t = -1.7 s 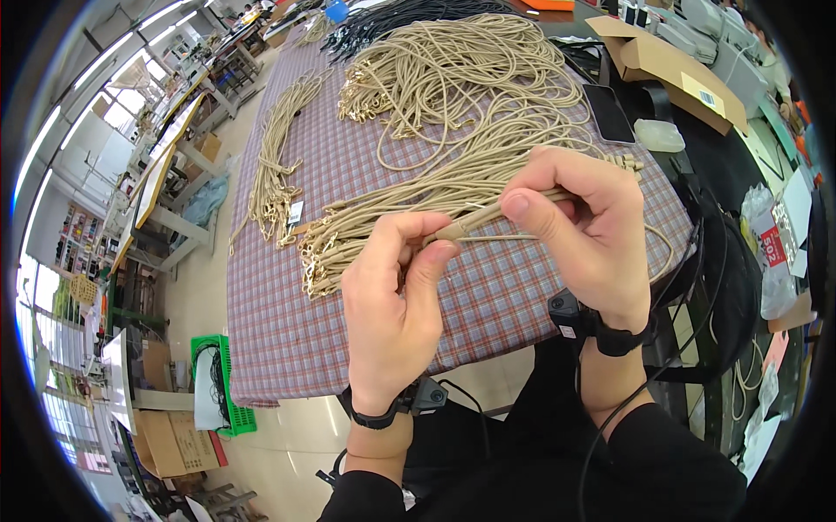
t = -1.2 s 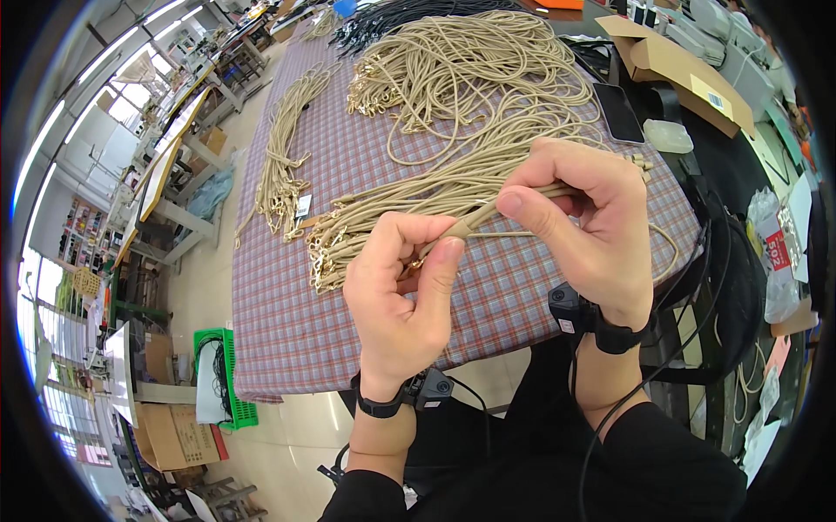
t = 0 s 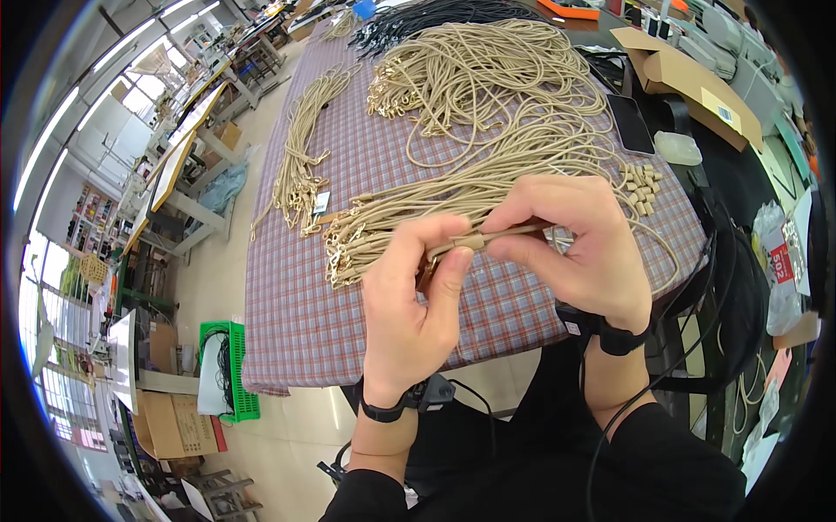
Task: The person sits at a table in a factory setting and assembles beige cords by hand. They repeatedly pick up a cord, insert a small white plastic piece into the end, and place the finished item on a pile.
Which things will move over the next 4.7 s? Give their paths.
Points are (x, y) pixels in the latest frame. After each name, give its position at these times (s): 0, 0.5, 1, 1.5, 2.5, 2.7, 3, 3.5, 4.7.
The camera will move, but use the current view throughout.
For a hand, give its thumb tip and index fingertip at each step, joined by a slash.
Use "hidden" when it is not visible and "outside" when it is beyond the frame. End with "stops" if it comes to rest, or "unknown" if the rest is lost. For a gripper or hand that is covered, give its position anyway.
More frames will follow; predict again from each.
beige cord with gold clasps: (503, 234) (476, 249) (511, 222) (502, 226) (486, 187) (479, 184) hidden hidden hidden
thin white plastic threader: (601, 259) (601, 259) (601, 259) (601, 259) (601, 259) (601, 259) (601, 259) (601, 259) (699, 188)
small beige slider sleeve: (472, 241) (493, 240) (478, 229) (470, 231) hidden hidden hidden hidden hidden
left hand: (457, 247)/(450, 220) (460, 259)/(436, 214) (464, 244)/(465, 215) (459, 230)/(460, 223) (343, 230)/(346, 223) (337, 231)/(336, 214) (341, 235)/(328, 209) (630, 333)/(642, 294) (502, 193)/(494, 175)
right hand: (497, 243)/(499, 228) (498, 241)/(489, 229) (495, 236)/(495, 226) (495, 238)/(497, 226) (636, 167)/(628, 155) (627, 171)/(612, 152) (626, 193)/(605, 159) (633, 209)/(622, 170) (751, 197)/(751, 188)

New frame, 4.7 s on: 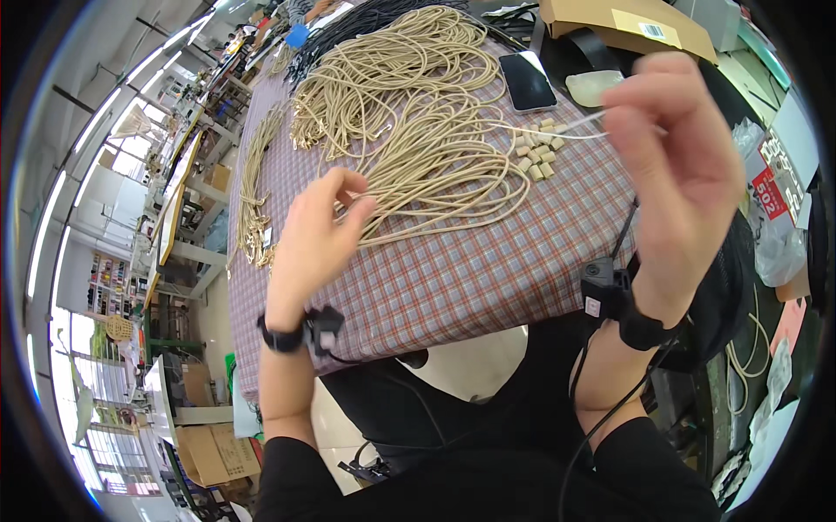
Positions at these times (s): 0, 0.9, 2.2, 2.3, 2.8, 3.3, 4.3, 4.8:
beige cord with gold clasps: hidden hidden (324, 92) (333, 90) (342, 85) outside outside outside
thin white plastic threader: (575, 130) (614, 73) (598, 75) (603, 76) (595, 78) (549, 84) (536, 67) (529, 71)
left hand: (364, 205)/(357, 190) (365, 117)/(360, 125) (300, 96)/(306, 82) (299, 94)/(304, 80) (318, 78)/(321, 74) outside outside unknown
right hand: (613, 118)/(610, 105) (642, 77)/(632, 78) (627, 73)/(617, 74) (627, 73)/(617, 75) (625, 71)/(614, 73) (582, 79)/(581, 90) (546, 85)/(544, 100) (547, 84)/(541, 92)

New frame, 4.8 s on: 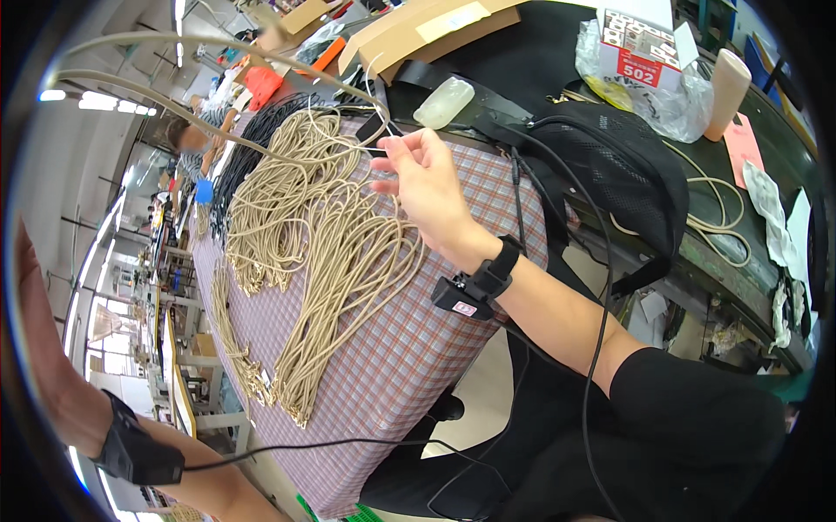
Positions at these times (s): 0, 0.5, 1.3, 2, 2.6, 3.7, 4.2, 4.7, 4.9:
beige cord with gold clasps: (219, 130) (253, 80) (336, 292) (338, 354) (322, 393) (316, 413) (318, 412) (332, 409) (337, 409)
thin white plastic threader: (379, 133) (430, 95) (491, 69) (455, 171) (371, 298) (374, 306) (384, 302) (389, 308) (401, 300)
right hand: (389, 141)/(391, 148) (416, 140)/(410, 105) (490, 71)/(489, 115) (456, 71)/(490, 110) (341, 204)/(385, 233) (334, 208)/(381, 239) (359, 170)/(400, 217) (356, 177)/(400, 220) (375, 154)/(417, 198)

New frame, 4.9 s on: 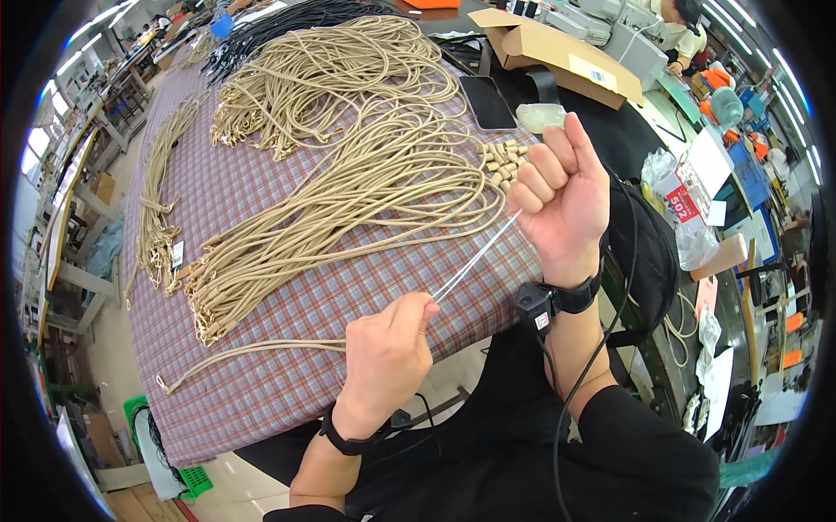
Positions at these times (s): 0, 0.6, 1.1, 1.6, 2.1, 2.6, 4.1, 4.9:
thin white plastic threader: (486, 248) (475, 233) (455, 242) (466, 241) (381, 211) (327, 177) hidden (406, 239)
left hand: (431, 306)/(427, 308) (414, 300)/(413, 306) (402, 295)/(406, 298) (409, 299)/(410, 302) (386, 295)/(387, 304) (359, 297)/(368, 304) (387, 295)/(389, 270) (401, 288)/(394, 275)
right hand: (571, 116)/(573, 173) (552, 98)/(558, 155) (566, 137)/(556, 151) (522, 197)/(520, 184) (529, 206)/(524, 195) (450, 259)/(438, 254) (415, 284)/(421, 278) (433, 174)/(410, 184)

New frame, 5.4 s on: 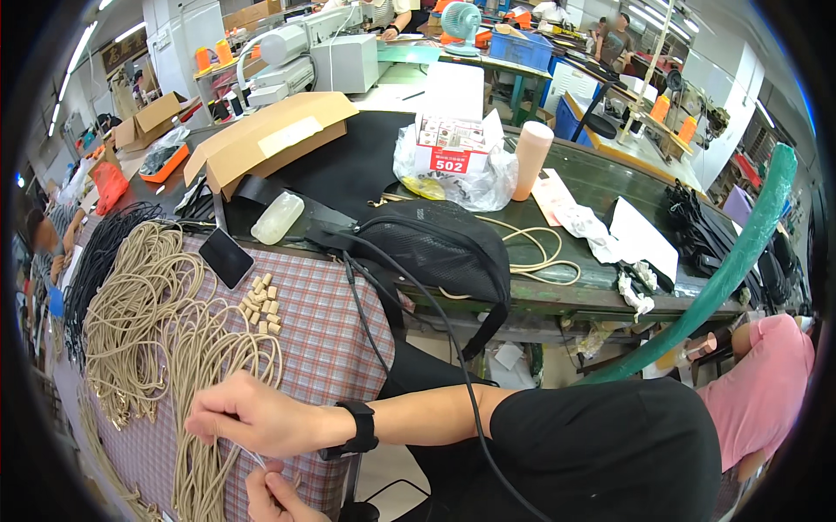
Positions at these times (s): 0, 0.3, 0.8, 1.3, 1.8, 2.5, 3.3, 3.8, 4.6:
beige cord with gold clasps: hidden hidden hidden hidden (240, 520) outside outside outside outside
thin white plastic threader: (248, 452) (248, 456) (248, 463) (248, 470) (264, 455) (266, 459) (260, 462) (249, 470) (252, 469)
small beige slider sleeve: hidden hidden hidden hidden (206, 360) (207, 383) (211, 415) (210, 428) (235, 465)
left hand: (272, 474)/(273, 467) (273, 473)/(263, 457) (257, 485)/(237, 466) (257, 478)/(254, 466) (273, 468)/(265, 453) (275, 472)/(268, 457) (264, 476)/(258, 463) (253, 485)/(245, 470) (254, 481)/(242, 467)
right hand: (191, 420)/(218, 436) (201, 471)/(241, 461) (219, 488)/(253, 472) (199, 379)/(210, 379) (216, 350)/(201, 350) (202, 400)/(178, 394) (216, 417)/(184, 406) (212, 428)/(199, 429) (232, 460)/(233, 466)

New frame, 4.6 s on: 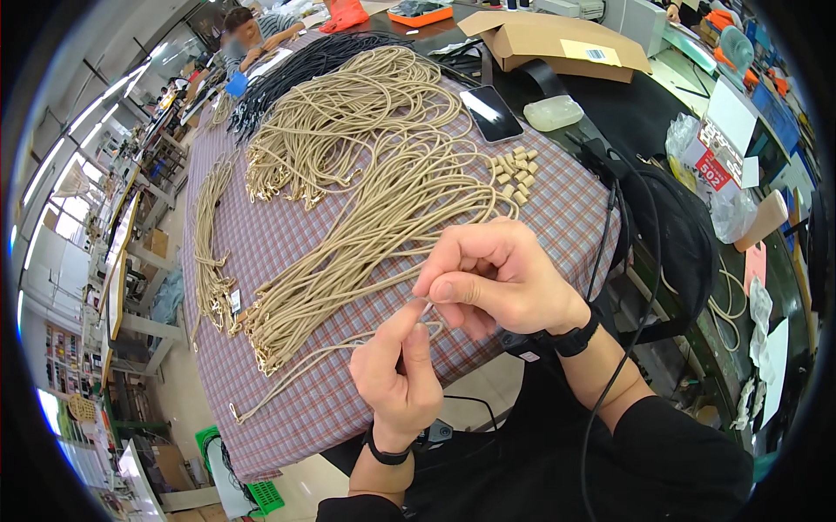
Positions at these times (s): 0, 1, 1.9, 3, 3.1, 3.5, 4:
beige cord with gold clasps: (320, 355) (321, 355) (321, 364) (327, 381) (335, 386) (336, 391) (302, 399)
thin white plastic threader: (426, 308) (433, 316) (438, 216) (495, 219) (500, 225) (503, 236) (465, 262)
small beige slider sleeve: (430, 295) (439, 302) (415, 296) (479, 247) (484, 254) (486, 268) hidden
left hand: (415, 321)/(416, 300) (435, 320)/(432, 323) (413, 302)/(395, 285) (426, 322)/(376, 278) (467, 333)/(409, 281) (452, 314)/(447, 292) (429, 310)/(421, 295)
right hand: (434, 288)/(424, 294) (435, 298)/(444, 294) (418, 256)/(422, 274) (498, 169)/(490, 216) (501, 173)/(494, 220) (500, 191)/(497, 230) (474, 244)/(476, 240)

